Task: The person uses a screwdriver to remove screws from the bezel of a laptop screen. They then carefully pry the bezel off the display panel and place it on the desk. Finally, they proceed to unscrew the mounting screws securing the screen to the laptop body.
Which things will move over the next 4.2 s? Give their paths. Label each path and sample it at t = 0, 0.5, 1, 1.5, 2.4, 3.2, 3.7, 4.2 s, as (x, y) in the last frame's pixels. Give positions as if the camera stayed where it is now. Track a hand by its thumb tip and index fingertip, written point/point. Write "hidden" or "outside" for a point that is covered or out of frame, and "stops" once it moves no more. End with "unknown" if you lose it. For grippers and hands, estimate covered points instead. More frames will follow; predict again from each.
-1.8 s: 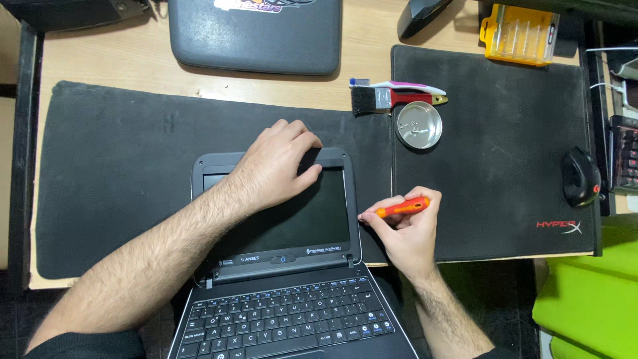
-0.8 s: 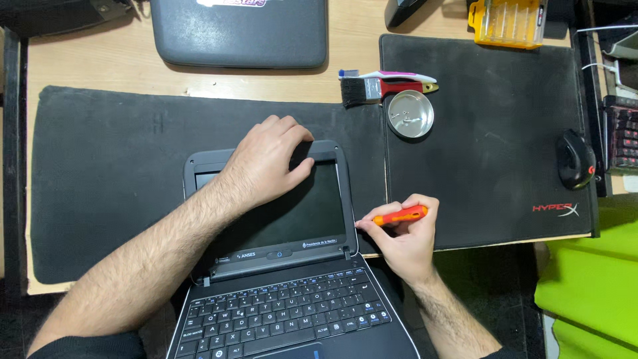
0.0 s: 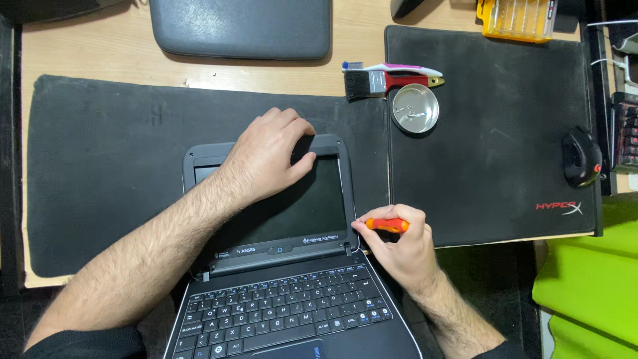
orange-red screwdriver: (385, 224) (400, 218) (387, 229) (407, 214) (259, 186) (168, 169) (156, 177) (164, 185)
left hand: (314, 154)/(308, 134) (312, 155)/(309, 135) (312, 154)/(309, 133) (293, 157)/(286, 138) (199, 142)/(190, 165) (196, 156)/(198, 152) (193, 159)/(192, 155) (190, 154)/(194, 152)
right hand: (359, 221)/(387, 214) (361, 222)/(404, 210) (359, 225)/(389, 220) (366, 218)/(412, 204) (249, 205)/(250, 179) (162, 190)/(155, 163) (160, 196)/(149, 163) (159, 206)/(149, 174)

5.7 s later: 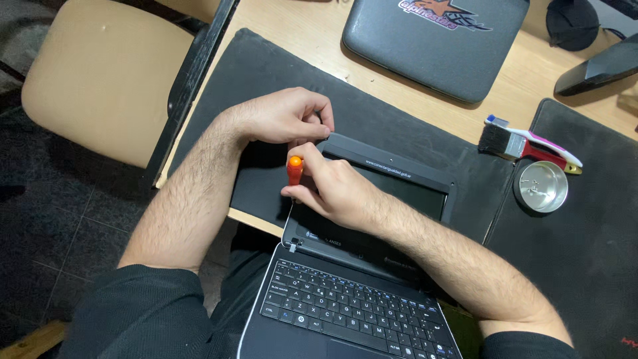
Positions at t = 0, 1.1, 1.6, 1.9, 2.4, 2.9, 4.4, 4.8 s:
orange-red screwdriver: (295, 173) (322, 179) (517, 193) (507, 207) (512, 204) (421, 211) (347, 200) (344, 203)
left hand: (326, 132)/(327, 134) (327, 142)/(334, 139) (356, 152)/(347, 142) (374, 170)/(373, 145) (411, 173)/(416, 158) (406, 151)/(418, 157) (419, 140)/(398, 162) (414, 144)/(390, 162)
right hand: (289, 186)/(289, 161) (306, 197)/(311, 167) (503, 186)/(494, 185) (471, 204)/(494, 203) (504, 198)/(500, 202) (412, 215)/(416, 196) (340, 217)/(349, 182) (339, 219)/(347, 182)

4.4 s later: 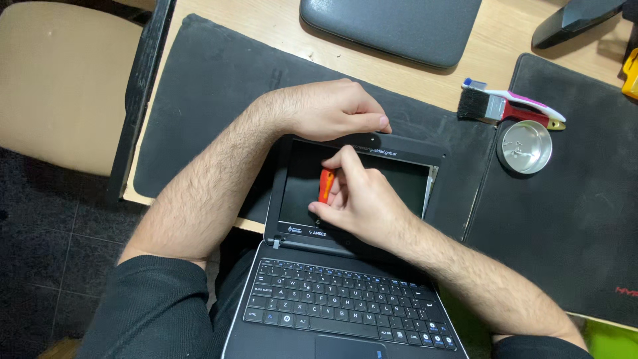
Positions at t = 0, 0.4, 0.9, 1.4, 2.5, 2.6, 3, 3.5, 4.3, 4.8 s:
orange-red screwdriver: (325, 188) (322, 191) (341, 193) (366, 196) (459, 190) (459, 185) (460, 191) stops
black screen bezel: (357, 196) (357, 197) (354, 197) (355, 196) (353, 190) (353, 189) (370, 180) (363, 176) (215, 103) (219, 106)
left hand: (390, 117)/(373, 143) (385, 121)/(364, 144) (385, 123)/(373, 142) (379, 122)/(382, 137) (347, 130)/(376, 121) (349, 129)/(374, 119) (357, 92)/(373, 82) (276, 127)/(290, 115) (135, 143)/(128, 132) (251, 200)/(234, 165)
right hand: (320, 207)/(325, 169) (319, 210)/(322, 170) (338, 210)/(337, 170) (362, 213)/(363, 174) (451, 205)/(472, 169) (456, 194)/(477, 167) (443, 211)/(442, 184) (472, 186)/(465, 146) (417, 200)/(423, 171) (470, 193)/(470, 193)

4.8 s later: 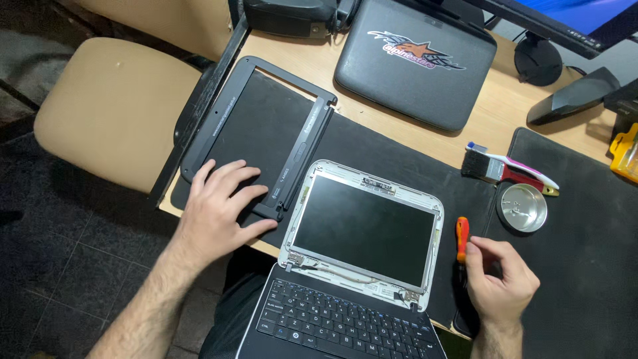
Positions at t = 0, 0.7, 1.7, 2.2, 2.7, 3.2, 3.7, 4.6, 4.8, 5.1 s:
orange-red screwdriver: (462, 242) (462, 242) (462, 242) (453, 227) (433, 216) (328, 157) (326, 156) (310, 160) (313, 156) (317, 157)
black screen bezel: (259, 140) (259, 129) (231, 129) stops
left hand: (274, 224)/(265, 191) (257, 201)/(249, 191) (288, 249)/(292, 223) (285, 236)/(291, 227) (299, 187)/(308, 164) (300, 187)/(300, 164) (299, 186)/(300, 165) (297, 182)/(301, 166) (296, 148)/(306, 141) (306, 174)/(310, 164)
right hand: (473, 242)/(473, 242) (471, 244)/(472, 246) (417, 287)/(429, 261) (442, 238)/(457, 217) (421, 224)/(420, 209) (314, 171)/(320, 138) (318, 167)/(323, 138) (304, 168)/(306, 150) (313, 157)/(302, 147) (319, 152)/(307, 143)

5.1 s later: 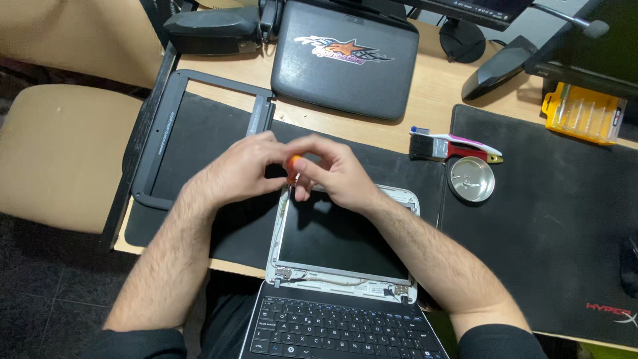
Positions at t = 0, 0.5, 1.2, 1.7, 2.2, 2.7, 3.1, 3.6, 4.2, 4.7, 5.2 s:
left hand: (286, 183)/(288, 173) (282, 192)/(281, 186) (281, 190)/(280, 184) stops
right hand: (295, 161)/(283, 154) (300, 158)/(285, 152) (300, 157)/(280, 160) (294, 166)/(290, 157) (294, 157)/(286, 155) (298, 156)/(287, 154) (303, 153)/(288, 154) (304, 153)/(288, 156) (307, 150)/(288, 155) (303, 152)/(290, 154) (302, 155)/(289, 147)

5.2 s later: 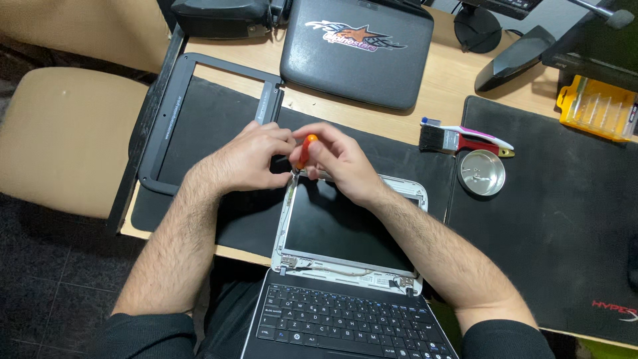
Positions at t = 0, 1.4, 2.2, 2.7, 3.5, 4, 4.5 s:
orange-red screwdriver: (306, 152) (304, 151) (306, 150) (318, 141) (519, 160) (536, 152) (482, 161)
round metal screw tin: (481, 173) (481, 173) (481, 173) (481, 173) (481, 173) (481, 173) (463, 175)
left hand: (289, 178)/(288, 169) (290, 178)/(292, 169) (290, 178)/(291, 169) (291, 178)/(292, 171) (300, 155)/(300, 151) stops
right hand: (310, 143)/(296, 136) (309, 144)/(294, 140) (319, 136)/(295, 128) (337, 126)/(311, 119) (490, 162)/(495, 164) (517, 152)/(513, 155) (439, 193)/(472, 157)

